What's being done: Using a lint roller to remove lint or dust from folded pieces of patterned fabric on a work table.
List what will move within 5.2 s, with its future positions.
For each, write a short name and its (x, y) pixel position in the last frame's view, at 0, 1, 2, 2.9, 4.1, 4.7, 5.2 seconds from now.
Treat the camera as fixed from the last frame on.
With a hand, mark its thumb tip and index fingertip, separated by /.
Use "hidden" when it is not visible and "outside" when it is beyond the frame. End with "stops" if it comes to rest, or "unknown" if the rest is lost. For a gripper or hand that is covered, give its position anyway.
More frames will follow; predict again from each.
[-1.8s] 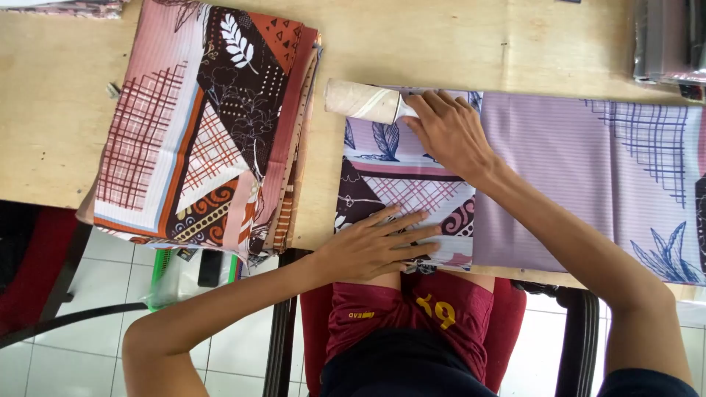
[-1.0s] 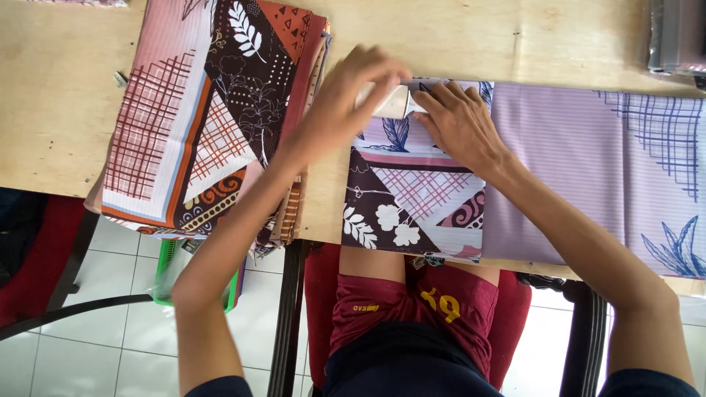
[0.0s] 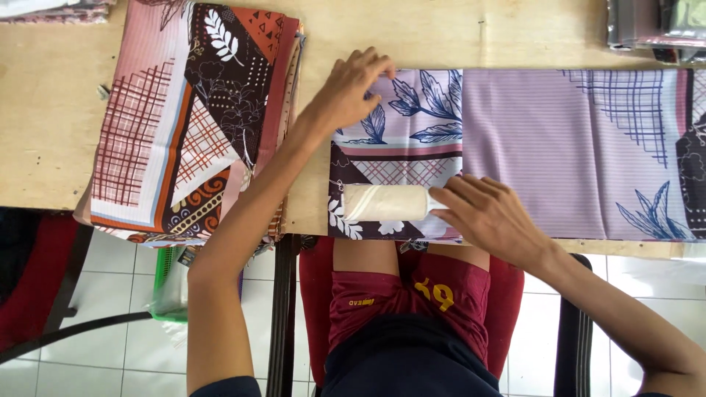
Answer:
white lint roller: (406, 203) (445, 203) (490, 180) (466, 71) (467, 189) (467, 221) (550, 216)
left hand: (377, 95)/(388, 82) (450, 80)/(457, 80) (466, 66)/(470, 41) (464, 275)/(505, 240) (439, 170)/(428, 132) (448, 184)/(457, 147) (460, 193)/(460, 152)
right hand: (435, 211)/(435, 197) (462, 221)/(465, 210) (513, 204)/(511, 182) (489, 82)/(488, 67) (464, 252)/(451, 243) (458, 274)/(448, 267) (539, 267)/(523, 266)

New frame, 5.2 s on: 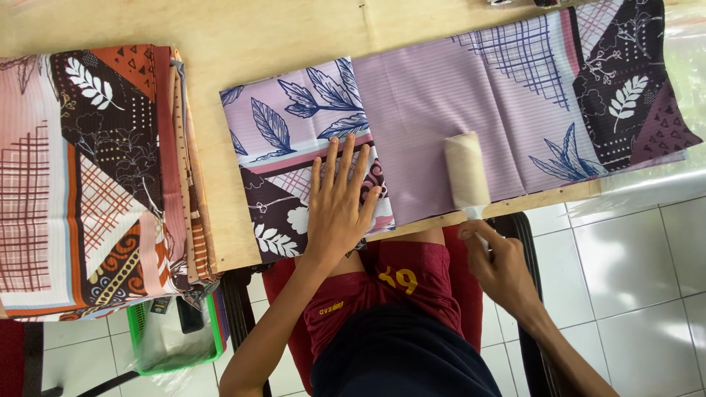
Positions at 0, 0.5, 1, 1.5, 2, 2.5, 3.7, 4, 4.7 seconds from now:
white lint roller: (470, 187) (438, 197) (460, 172) (392, 148) (479, 118) (415, 96) (377, 90) (435, 69) (414, 78)
left hand: (380, 188)/(369, 147) (380, 188)/(369, 147) (379, 185)/(364, 148) (370, 150)/(349, 110) (370, 148)/(350, 112) (355, 110)/(337, 69) (362, 109)/(340, 68) (364, 109)/(343, 64) (440, 263)/(493, 193)
right hand: (471, 240)/(456, 243) (444, 253)/(432, 253) (459, 231)/(442, 230) (403, 196)/(401, 186) (468, 166)/(476, 155) (415, 144)/(420, 129) (385, 136)/(390, 125) (433, 112)/(440, 101) (414, 123)/(422, 111)

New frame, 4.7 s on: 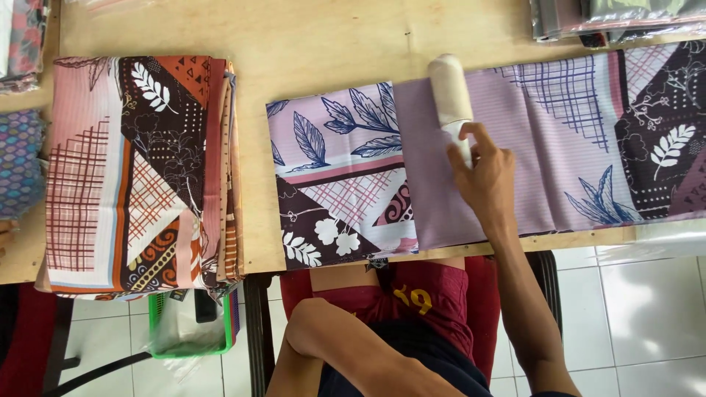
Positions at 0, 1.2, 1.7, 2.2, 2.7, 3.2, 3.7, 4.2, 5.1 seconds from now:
white lint roller: (453, 107) (499, 172) (459, 209) (449, 219) (538, 207) (532, 208) (463, 191) (432, 156) (426, 114)
left hand: (475, 309)/(533, 247) (426, 221)/(413, 183) (405, 208)/(408, 190) (404, 206)/(411, 189) (417, 208)/(408, 194) (421, 210)/(408, 194) (421, 211)/(412, 186) (404, 167)/(394, 129) (396, 135)/(387, 98)
right hand: (449, 151)/(458, 140) (492, 215)/(500, 210) (459, 253)/(465, 245) (448, 268)/(454, 260) (524, 251)/(531, 245) (525, 249)/(535, 243) (463, 240)/(468, 235) (430, 204)/(432, 194) (426, 159)/(434, 152)

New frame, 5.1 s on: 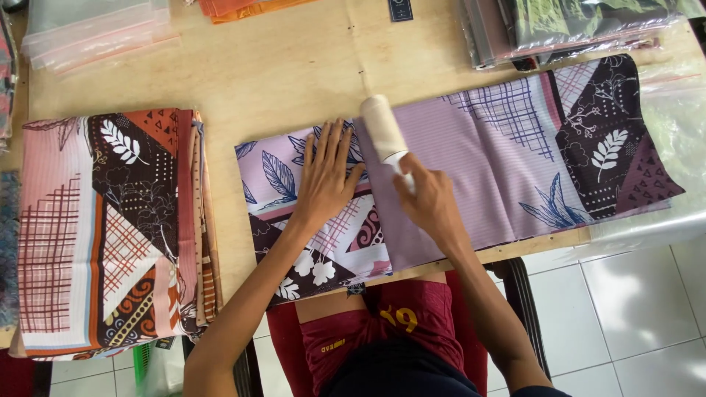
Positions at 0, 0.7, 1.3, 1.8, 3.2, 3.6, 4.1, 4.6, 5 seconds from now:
white lint roller: (388, 142) (417, 132) (378, 147) (462, 126) (456, 159) (405, 189) (485, 175) (433, 223) (515, 211)
right hand: (393, 184)/(400, 177) (418, 174)/(428, 169) (387, 187)/(394, 185) (460, 163)/(466, 165) (453, 197)/(465, 198) (411, 233)/(419, 236) (484, 210)/(495, 215) (436, 261)/(442, 271) (510, 245)/(516, 250)

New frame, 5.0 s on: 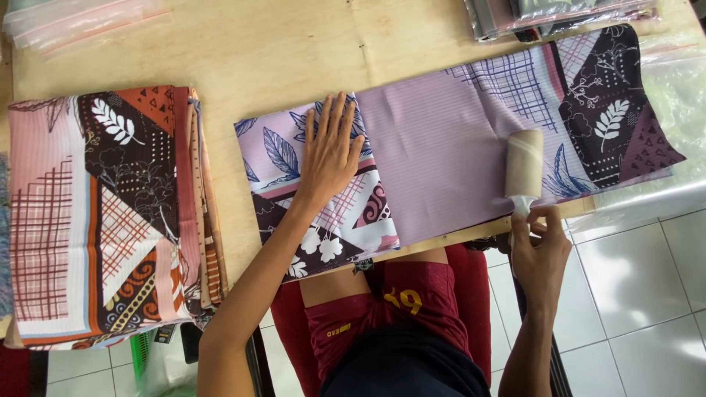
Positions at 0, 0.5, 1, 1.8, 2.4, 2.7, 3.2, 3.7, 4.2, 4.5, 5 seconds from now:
white lint roller: (524, 180) (457, 100) (211, 108) (179, 84) outside outside (456, 24) (452, 24) (407, 146) (381, 90) (397, 46)
lilac patterned fabric: (457, 151) (457, 151) (451, 150) (441, 154) (472, 147) (522, 136) (513, 131) (511, 131) (522, 130) stops
left hand: (362, 137)/(355, 104) (294, 198)/(244, 162) (275, 235)/(260, 215) (258, 253)/(266, 243) (322, 222)/(314, 204) (411, 200)/(428, 160) (490, 204)/(525, 173) (490, 208)/(517, 187) (499, 251)/(512, 196) (500, 254)/(517, 194) (479, 197)/(483, 166)
right hand: (519, 214)/(525, 219) (433, 142)/(441, 165) (227, 147)/(254, 128) (206, 111)/(224, 100) (258, 28)/outside outside/(393, 0) (458, 61)/(465, 65) (456, 62)/(472, 67) (433, 144)/(429, 134) (404, 87)/(400, 80) (427, 87)/(426, 67)

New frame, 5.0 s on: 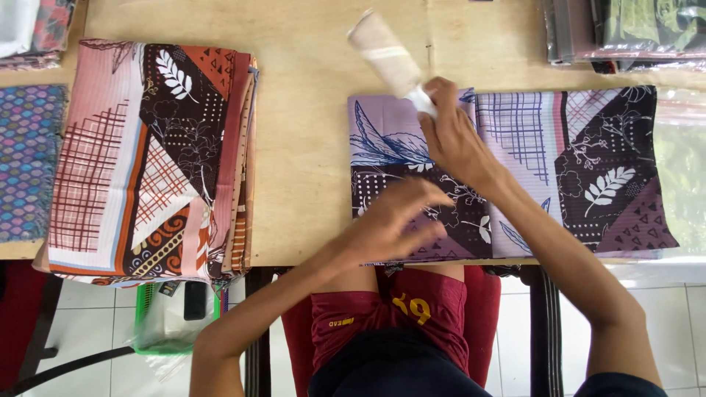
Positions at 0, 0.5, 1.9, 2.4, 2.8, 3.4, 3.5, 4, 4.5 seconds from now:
white lint roller: (399, 73) (401, 120) (485, 121) (471, 108) (391, 140) (394, 260) (394, 279) (465, 197) (387, 226)
left hand: (443, 234)/(454, 205) (407, 126)/(394, 91) (489, 294)/(519, 245) (495, 300)/(530, 246) (437, 96)/(437, 103) (412, 133)/(419, 123) (410, 136)/(419, 125) (375, 177)/(380, 150) (362, 200)/(355, 169)
right hand: (423, 116)/(424, 98) (411, 173)/(404, 169) (513, 130)/(506, 114) (498, 128)/(495, 111) (423, 149)/(416, 134) (451, 262)/(422, 251) (461, 277)/(419, 265) (481, 274)/(507, 264) (387, 276)/(377, 275)

